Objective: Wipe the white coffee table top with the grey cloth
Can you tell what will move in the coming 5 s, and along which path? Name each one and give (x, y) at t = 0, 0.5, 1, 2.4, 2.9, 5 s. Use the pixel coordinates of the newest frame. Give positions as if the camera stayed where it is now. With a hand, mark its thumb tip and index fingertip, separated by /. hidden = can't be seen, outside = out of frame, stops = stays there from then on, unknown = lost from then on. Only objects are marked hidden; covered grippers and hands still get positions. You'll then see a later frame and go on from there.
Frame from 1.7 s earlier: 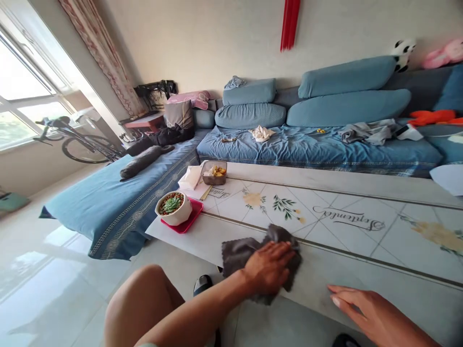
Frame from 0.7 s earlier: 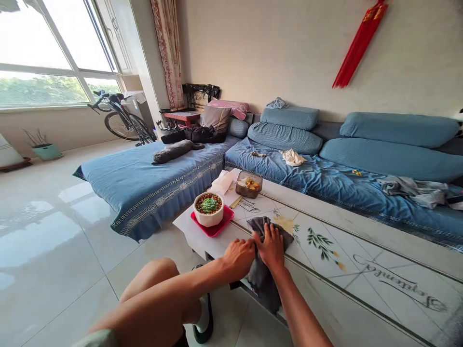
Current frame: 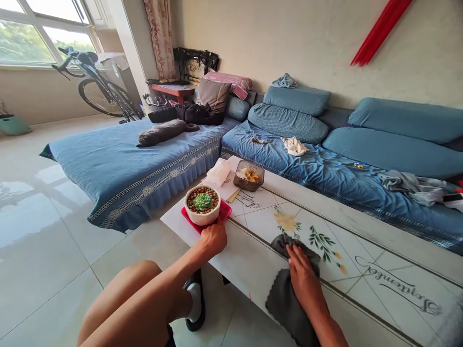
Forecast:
grey cleaning cloth: (293, 286) (324, 308) (311, 299) (230, 271) (233, 277) (276, 273)
left hand: (218, 234)/(217, 216) (255, 259)/(258, 240) (247, 277)/(260, 253) (191, 264)/(197, 253) (192, 266)/(196, 255) (261, 180)/(252, 179)
right hand: (290, 261)/(286, 246) (326, 288)/(320, 270) (309, 269)/(301, 254) (225, 255)/(209, 244) (236, 277)/(216, 262) (282, 268)/(271, 247)

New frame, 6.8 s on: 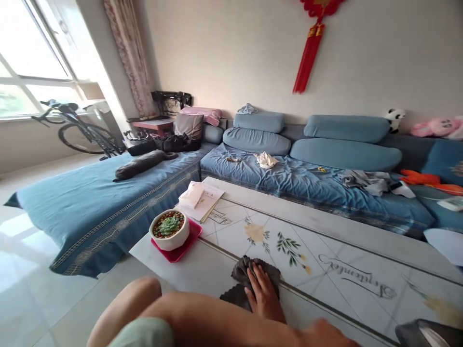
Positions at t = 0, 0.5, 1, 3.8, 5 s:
grey cleaning cloth: (250, 284) (241, 222) (267, 237) (245, 255) hidden
thin pink and yellow notebooks: (203, 202) (203, 202) (203, 202) (201, 198) (54, 223)
right hand: (246, 286)/(243, 269) (240, 209)/(239, 206) (262, 222)/(263, 219) (245, 252)/(243, 239) unknown

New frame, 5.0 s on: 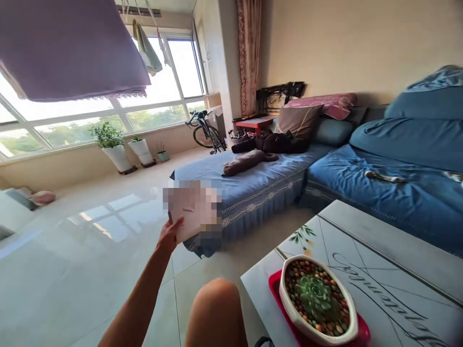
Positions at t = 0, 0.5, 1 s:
thin pink and yellow notebooks: (191, 212) (198, 209) (209, 204)

